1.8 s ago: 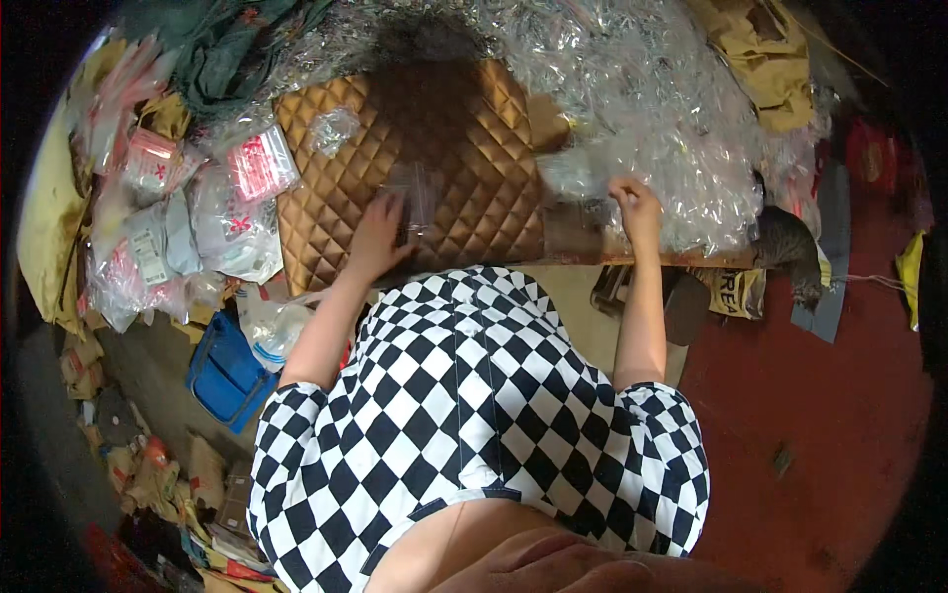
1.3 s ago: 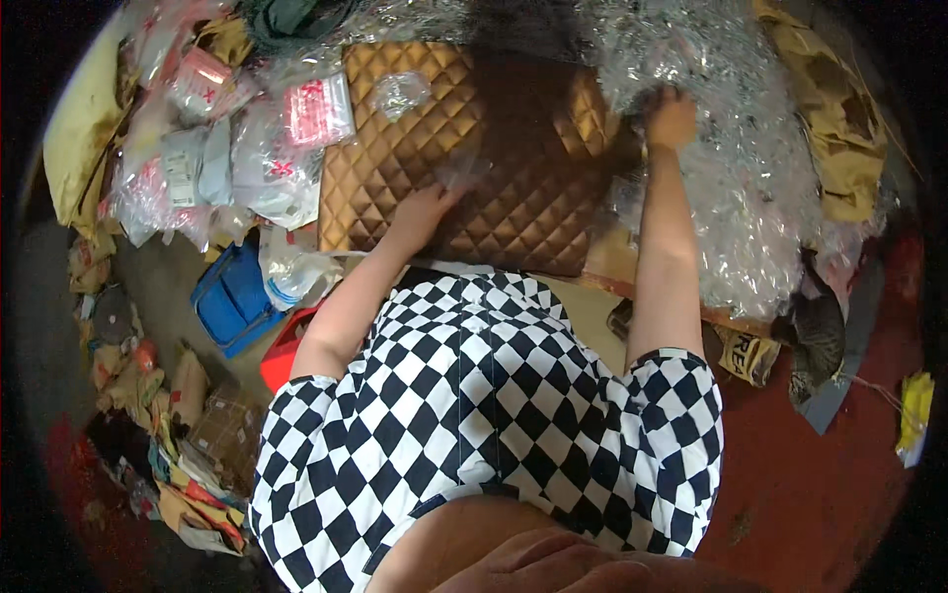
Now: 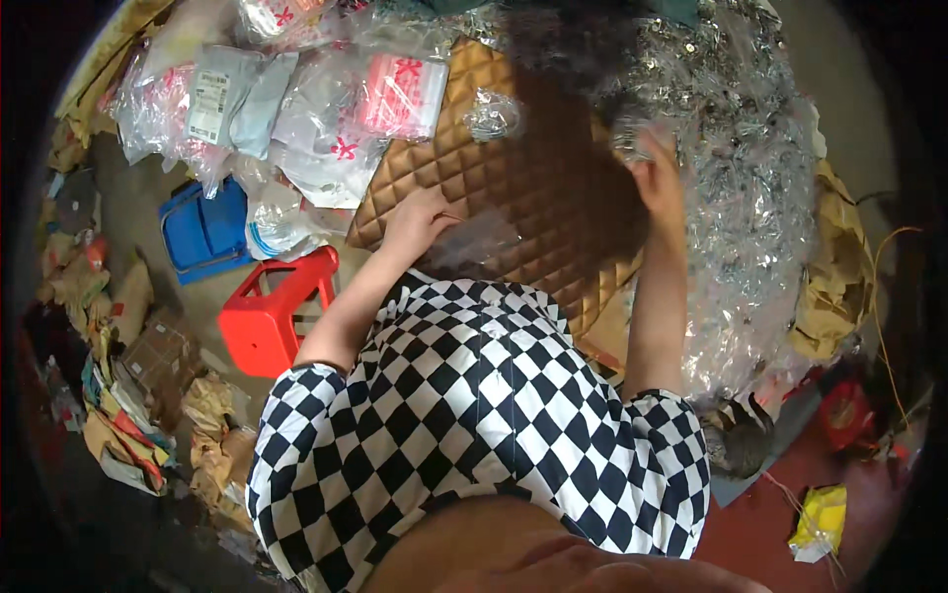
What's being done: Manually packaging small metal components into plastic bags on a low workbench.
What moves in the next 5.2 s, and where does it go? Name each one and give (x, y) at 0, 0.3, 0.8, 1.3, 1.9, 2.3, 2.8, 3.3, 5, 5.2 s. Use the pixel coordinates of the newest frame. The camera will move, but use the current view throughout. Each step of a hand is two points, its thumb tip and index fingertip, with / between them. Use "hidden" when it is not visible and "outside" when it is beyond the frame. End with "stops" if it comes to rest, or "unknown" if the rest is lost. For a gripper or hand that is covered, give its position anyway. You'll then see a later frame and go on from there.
clear zip bag: (477, 240) (475, 234) (472, 226) (478, 224) (482, 189) (464, 187) (499, 229) (533, 232) hidden hidden
small packet of metal parts: (637, 141) (493, 114) (590, 178) (545, 217) (539, 222) (530, 199) (496, 225) (527, 223) hidden hidden
left hand: (453, 218)/(451, 205) (445, 213)/(437, 208) (429, 212)/(434, 205) (469, 201)/(465, 196) (440, 173)/(454, 159) (437, 199)/(467, 177) (467, 244)/(490, 246) (497, 237)/(526, 245) (465, 204)/(463, 190) (469, 209)/(472, 199)
right hand: (637, 142)/(637, 125) (500, 135)/(500, 98) (590, 187)/(590, 164) (547, 224)/(557, 205) (535, 230)/(551, 214) (531, 218)/(538, 192) (507, 251)/(511, 222) (533, 259)/(530, 238) (536, 127)/(558, 104) (593, 90)/(617, 72)

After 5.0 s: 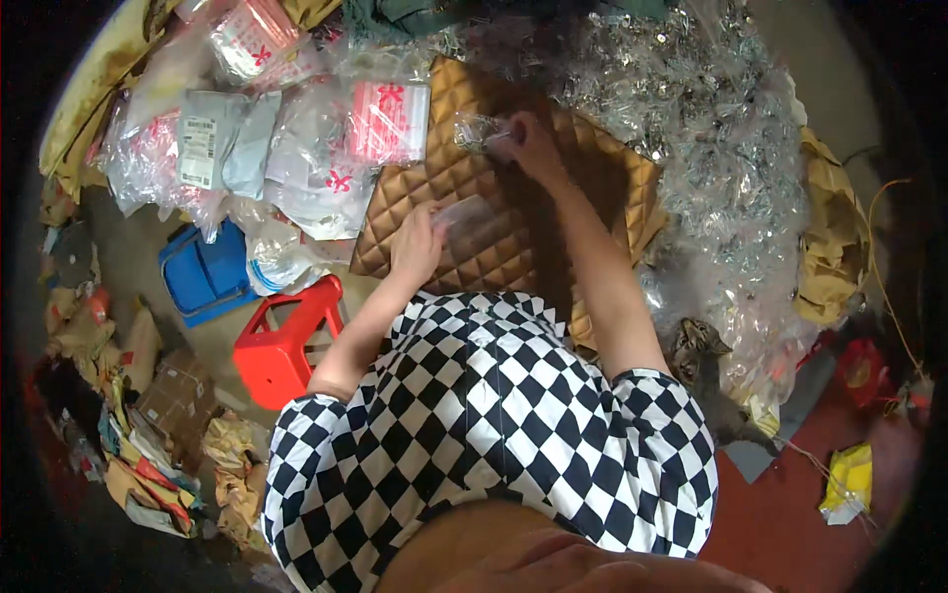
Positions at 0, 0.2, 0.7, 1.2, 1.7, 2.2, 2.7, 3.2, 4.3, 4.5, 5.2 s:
stack of red-striped zip bags: (388, 122) (388, 122) (388, 122) (388, 122) (388, 122) (388, 122) (388, 122) (388, 122) (388, 122) (388, 122) (364, 145)
clear wrapper with red print: (388, 119) (388, 119) (388, 119) (388, 119) (388, 119) (388, 119) (388, 119) (388, 119) (388, 119) (388, 119) (364, 142)
small packet of metal parts: (477, 133) (477, 133) (477, 133) (478, 150) (489, 174) (483, 254) (498, 283) (545, 261) hidden hidden hidden
small packet of metal parts: hidden hidden (527, 126) (489, 140) (506, 167) (466, 251) (473, 278) (513, 257) hidden hidden hidden
clear zip bag: (467, 225) (471, 228) (433, 237) (432, 240) (432, 235) (459, 253) (470, 279) (510, 256) hidden hidden hidden
left hand: (441, 221)/(437, 209) (446, 226)/(447, 217) (428, 230)/(420, 228) (436, 243)/(417, 238) (409, 247)/(414, 215) (442, 273)/(463, 269) (452, 299)/(470, 298) (469, 249)/(493, 238) (396, 276)/(404, 251) (383, 261)/(373, 230) (353, 171)/(333, 160)
right hand: (495, 139)/(512, 113) (542, 94)/(561, 73) (539, 124)/(541, 111) (483, 152)/(506, 112) (501, 173)/(508, 158) (478, 261)/(477, 231) (475, 298)/(477, 271) (532, 281)/(521, 270) (498, 99)/(523, 54) (556, 141)/(578, 101) (508, 286)/(516, 273)

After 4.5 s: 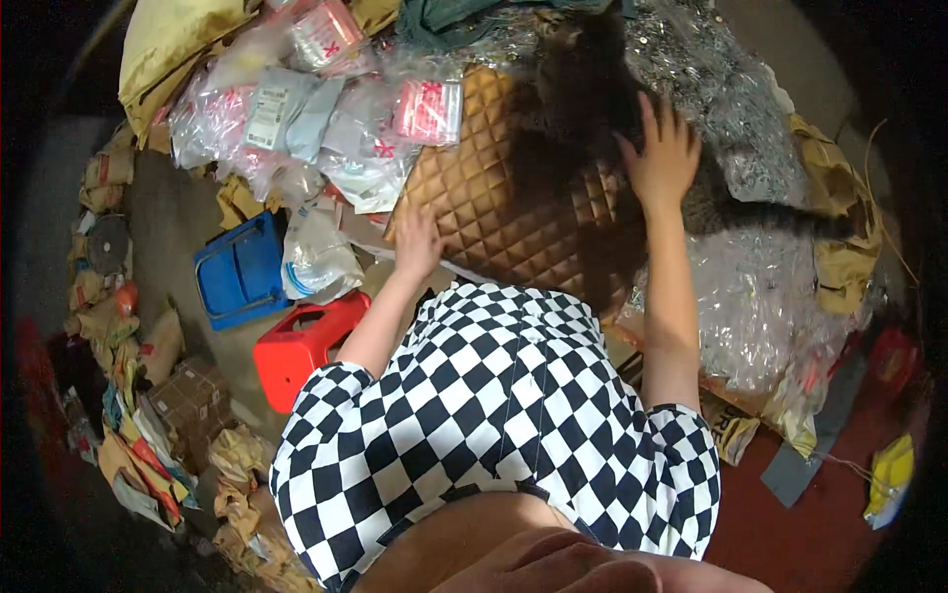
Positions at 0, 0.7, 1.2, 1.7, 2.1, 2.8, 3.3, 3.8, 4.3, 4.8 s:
stack of red-striped zip bags: (428, 111) (430, 111) (490, 207) (630, 285) (621, 269) (608, 258) (588, 260) (597, 213) (569, 223) (566, 226)
clear wrapper with red print: (428, 108) (434, 107) (507, 207) (681, 304) (673, 286) (679, 289) (667, 293) (726, 262) (683, 253) (586, 197)
left hand: (444, 239)/(436, 208) (419, 147)/(400, 136) (391, 189)/(393, 192) (454, 186)/(462, 185) (488, 210)/(477, 209) (477, 201)/(480, 207) (470, 195)/(475, 192) (465, 171)/(472, 165) (463, 170)/(473, 173) (437, 161)/(442, 166)
right hand: (621, 132)/(643, 94) (566, 279)/(575, 266) (534, 237)/(545, 215) (543, 227)/(548, 230) (511, 234)/(508, 232) (521, 222)/(518, 225) (507, 221)/(511, 215) (552, 224)/(543, 204) (532, 245)/(519, 222) (530, 243)/(534, 220)

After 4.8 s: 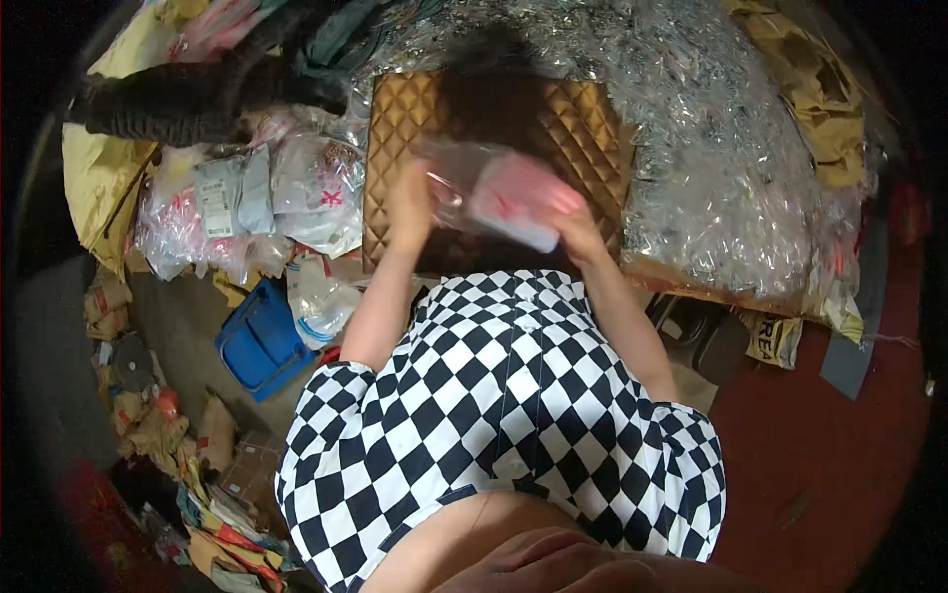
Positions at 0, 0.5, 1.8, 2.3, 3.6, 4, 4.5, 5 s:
stack of red-striped zip bags: (521, 200) (519, 177) stops
clear wrapper with red print: (462, 181) (404, 175) hidden hidden hidden hidden hidden hidden
grey mailer with shipping label: (233, 194) (233, 194) (227, 222) (236, 215) (247, 208) (258, 191) (253, 187) (252, 202)
left hand: (416, 170)/(426, 172) (360, 196)/(365, 192) (242, 253)/(227, 232) (352, 224)/(337, 195) (192, 227)/(178, 214) (244, 199)/(219, 189) (212, 175)/(203, 173) (137, 223)/(120, 214)
right hand: (537, 217)/(536, 192) (538, 203)/(553, 190) (599, 202)/(599, 197) (603, 200)/(606, 191) (606, 192)/(608, 186) (605, 189)/(610, 180) (611, 187)/(619, 171) (607, 176)/(608, 178)

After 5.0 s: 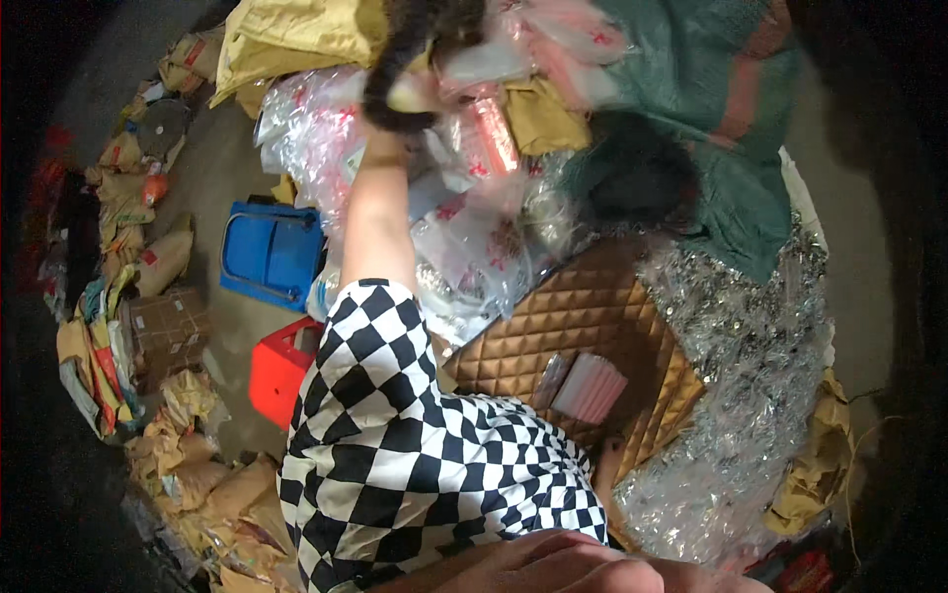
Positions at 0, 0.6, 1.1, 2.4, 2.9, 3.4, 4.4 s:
stack of red-striped zip bags: (588, 388) (588, 388) (588, 388) (588, 388) (588, 388) (593, 374) (609, 378)
grey mailer with shipping label: (427, 204) (418, 215) (471, 169) (476, 189) stops
left hand: (371, 91)/(378, 68) (372, 182)/(354, 171) (458, 173)/(415, 175) (425, 162)/(421, 160) (434, 260)/(404, 244) (551, 370)/(551, 354) (583, 372)/(580, 363)
right hand: (611, 438)/(609, 440) (619, 437)/(621, 437) (622, 439)/(627, 438) (619, 442)/(624, 440) (614, 439)/(618, 440) (582, 400)/(606, 395) (715, 363)/(718, 356)

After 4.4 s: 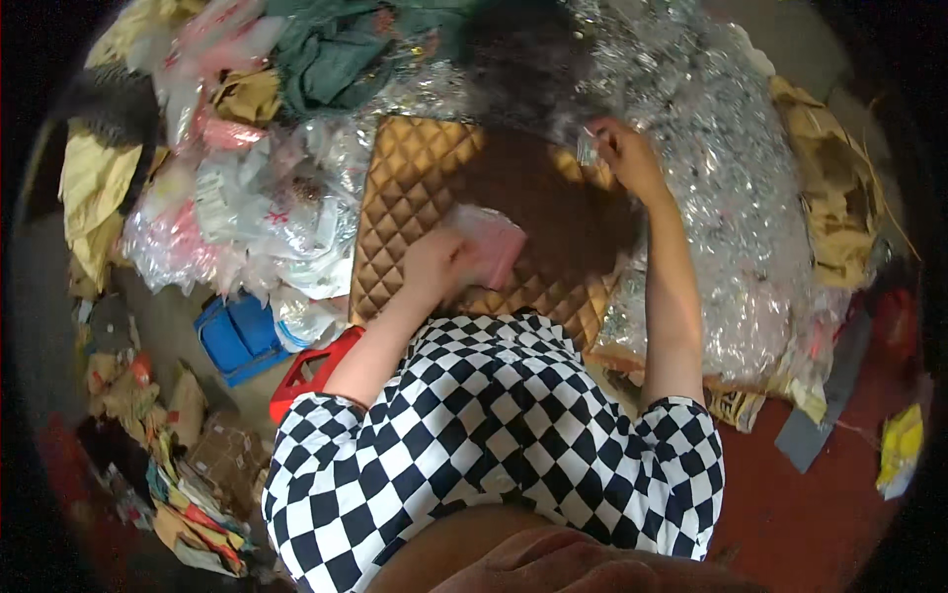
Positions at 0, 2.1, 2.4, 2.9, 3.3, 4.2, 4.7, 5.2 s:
stack of red-striped zip bags: (486, 246) (496, 263) stops
green woven sack: (363, 47) outside outside outside outside (345, 73) stops
large clear bag of shiny parts: hidden (330, 135) (330, 135) (387, 134) (403, 160) (387, 149) stops
left hand: (469, 251)/(461, 246) (464, 249)/(454, 249) (461, 241)/(453, 241) (456, 240)/(449, 239) (457, 252)/(449, 252) (442, 238)/(435, 238) (446, 304)/(441, 291) (453, 304)/(453, 275)
right hand: (601, 141)/(600, 132) outside outside (458, 68)/(440, 44) outside (420, 142)/(408, 130) (594, 229)/(605, 211) (527, 204)/(537, 170)

